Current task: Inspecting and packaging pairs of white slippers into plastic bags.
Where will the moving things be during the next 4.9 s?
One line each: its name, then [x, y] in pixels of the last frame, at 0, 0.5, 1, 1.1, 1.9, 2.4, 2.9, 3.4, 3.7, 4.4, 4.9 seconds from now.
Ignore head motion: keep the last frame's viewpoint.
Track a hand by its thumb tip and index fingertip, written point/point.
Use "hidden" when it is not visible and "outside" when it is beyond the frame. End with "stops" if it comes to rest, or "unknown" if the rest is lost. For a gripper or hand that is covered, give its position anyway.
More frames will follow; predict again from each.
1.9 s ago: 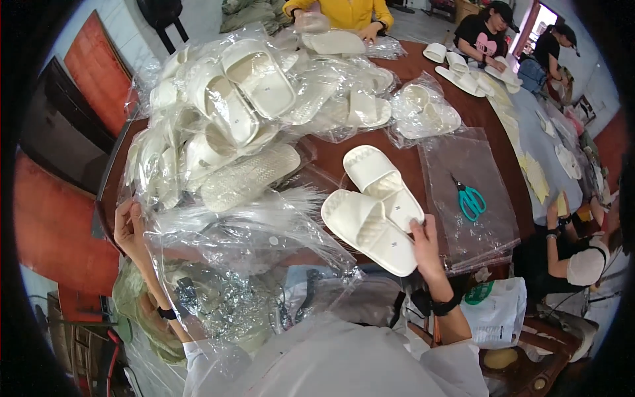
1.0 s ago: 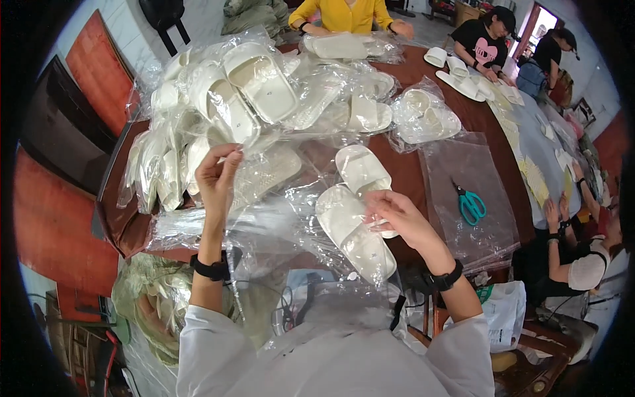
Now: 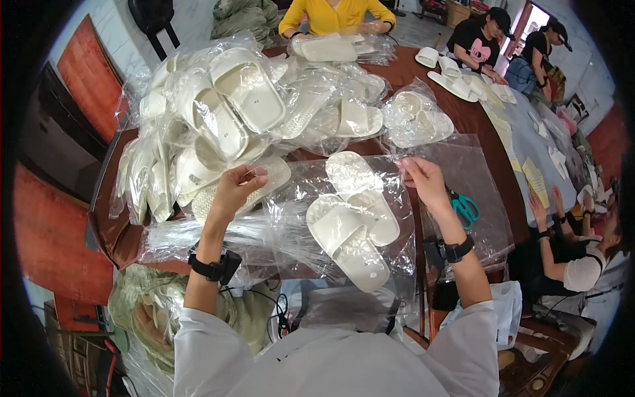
clear plastic bag: [339, 228] [342, 234] [365, 226] [382, 224] [415, 214] [443, 209] [457, 206] [463, 203] stops
teal-handled scissors: [463, 206] [463, 206] [463, 206] [463, 206] [463, 206] [501, 209] [464, 203] [466, 208] stops
left hand: [266, 180]/[264, 175] [269, 177]/[267, 178] [293, 175]/[289, 177] [312, 176]/[308, 178] [396, 124]/[393, 131] [404, 132]/[403, 134] [410, 150]/[403, 148] [284, 226]/[290, 231] [210, 237]/[221, 244] [194, 207]/[206, 207] [288, 249]/[288, 245]
right hand: [404, 160]/[399, 167] [405, 171]/[402, 174] [439, 175]/[433, 176] [458, 178]/[452, 179] [476, 217]/[481, 213] [491, 217]/[494, 210] [465, 211]/[474, 204] [407, 227]/[410, 218] [366, 237]/[371, 226] [358, 225]/[363, 197] [355, 217]/[353, 197]

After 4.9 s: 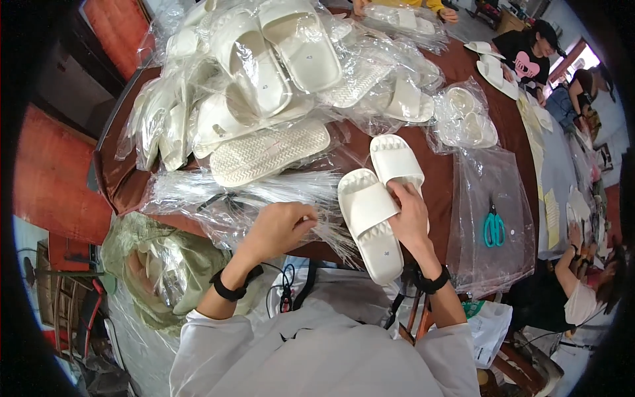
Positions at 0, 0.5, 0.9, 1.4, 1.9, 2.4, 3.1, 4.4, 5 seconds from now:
white slipper: [370, 225] [390, 226] [372, 241] [354, 244] stops
white slipper: [398, 171] [423, 178] [409, 184] [397, 199] [398, 211] stops
thin white plastic tie: hidden hidden hidden hidden hidden [310, 250] [387, 145] [348, 198] [364, 191]
left hand: [315, 226]/[315, 222] [307, 207]/[305, 204] [281, 185]/[280, 180] [280, 195]/[287, 179] [291, 200]/[299, 190] [296, 208]/[298, 196] [291, 192]/[292, 181] [340, 205]/[336, 198] [359, 191]/[357, 178]
right hand: [388, 205]/[391, 183] [407, 209]/[413, 191] [391, 224]/[402, 206] [390, 243]/[412, 209] [401, 242]/[416, 221] [306, 282]/[314, 260] [369, 158]/[368, 156] [369, 199]/[361, 186] [379, 201]/[390, 174]

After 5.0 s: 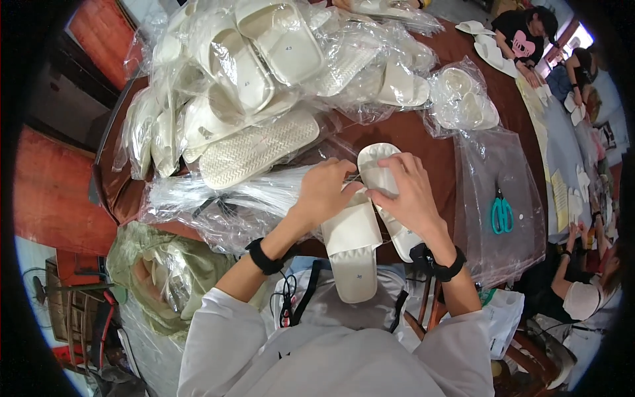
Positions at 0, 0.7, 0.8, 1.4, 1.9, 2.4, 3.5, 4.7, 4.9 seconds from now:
white slipper: [351, 241] [351, 241] [351, 241] [351, 241] [351, 241] [351, 241] [351, 241] [358, 220] [357, 218]
white slipper: [390, 198] [390, 198] [390, 198] [390, 198] [390, 198] [390, 198] [390, 198] [399, 191] [403, 190]
thin white plastic tie: [359, 183] [364, 157] [364, 157] [359, 157] [343, 176] [338, 189] [338, 201] hidden hidden
left hand: [354, 183]/[351, 170] [356, 164]/[358, 162] [358, 162]/[359, 160] [360, 149]/[361, 147] [339, 181]/[337, 183] [336, 184]/[339, 187] [336, 196]/[336, 196] [338, 195]/[328, 164] [334, 192]/[329, 181]
right hand: [375, 192]/[384, 163] [369, 171]/[369, 159] [369, 170]/[370, 160] [347, 188]/[351, 183] [350, 175]/[354, 172] [345, 195]/[349, 192] [344, 199]/[349, 194] [379, 212]/[393, 205] [373, 208]/[381, 208]

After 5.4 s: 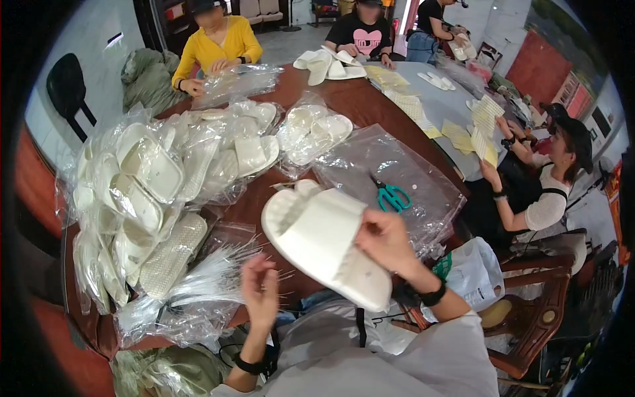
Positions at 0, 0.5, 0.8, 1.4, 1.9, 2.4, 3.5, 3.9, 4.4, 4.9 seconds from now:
white slipper: [327, 246] [423, 163] [408, 159] stops
white slipper: [310, 189] [405, 150] [428, 142] [428, 151] stops
white slipper: [129, 198] [129, 198] [129, 198] [129, 198] [129, 198] [148, 194] [208, 189] [204, 200] [207, 201] [256, 199]
white slipper: [152, 164] [152, 164] [152, 164] [152, 164] [152, 164] [172, 159] [263, 173] [263, 153] [262, 154] [312, 176]
clear plastic bag: [140, 178] [140, 178] [140, 178] [140, 178] [140, 178] [154, 173] [233, 155] [236, 136] [248, 96] [253, 80]
left hand: [274, 271]/[264, 255] [377, 261]/[384, 230] [375, 262]/[379, 234] [359, 279]/[353, 254] [129, 186]/[111, 179] [106, 166]/[113, 180] [179, 133]/[186, 129] [168, 97]/[173, 93] [198, 51]/[201, 44] [154, 9]/outside
right hand: [354, 232]/[354, 229] [435, 149]/[439, 154] [424, 151]/[430, 144] [353, 236]/[355, 218] [335, 259]/[330, 246] [318, 272]/[310, 260] [289, 132]/[288, 132] [310, 96]/[306, 94] [316, 109]/[312, 105] [358, 86]/[346, 86]

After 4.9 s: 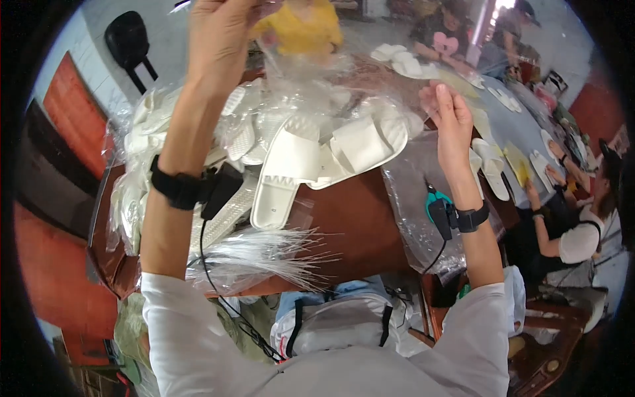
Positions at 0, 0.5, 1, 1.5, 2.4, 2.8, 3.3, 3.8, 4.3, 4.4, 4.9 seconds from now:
white slipper: [286, 171] [286, 171] [286, 171] [286, 171] [286, 171] [286, 171] [325, 192] [301, 203] stops
white slipper: [359, 149] [359, 149] [359, 149] [359, 149] [359, 149] [378, 168] [369, 155] [347, 187] stops
clear plastic bag: [347, 60] [417, 145] [444, 202] [444, 204] [443, 204] [443, 204] [443, 204] [443, 204] [443, 204] [443, 204] [447, 197]
left hand: outside [368, 95]/[359, 96] [391, 178]/[388, 181] [389, 184]/[386, 187] [363, 186]/[344, 167] [364, 176]/[355, 169] [349, 154]/[343, 152] [328, 189]/[310, 173] [412, 234]/[410, 196] [410, 230]/[405, 194] [409, 235]/[400, 197]
right hand: [442, 88]/[429, 85] [483, 170]/[480, 181] [478, 204]/[481, 216] [421, 248]/[437, 232] [431, 222]/[443, 199] unknown

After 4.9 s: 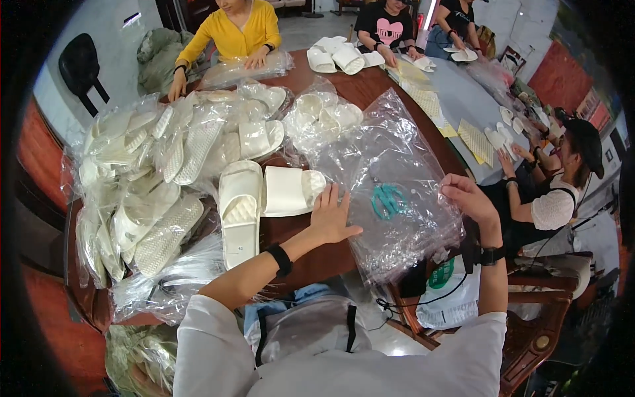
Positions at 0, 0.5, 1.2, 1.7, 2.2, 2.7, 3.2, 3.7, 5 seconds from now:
teal-handled scissors: [386, 199] [385, 200] [460, 197] [398, 194] [371, 210] stops
white slipper: [240, 211] [240, 211] [240, 211] [240, 211] [240, 211] [249, 214] [251, 245] [258, 255] [249, 252]
white slipper: [288, 192] [288, 192] [288, 192] [288, 192] [288, 192] [290, 188] [314, 230] [306, 244] [296, 241]
right hand: [445, 187]/[442, 191] [401, 203]/[401, 201] [468, 210]/[475, 204] [411, 207]/[415, 199] [372, 213]/[377, 198] [303, 187]/[313, 178] [330, 176]/[335, 177] [298, 198]/[303, 198] [284, 262]/[283, 255]

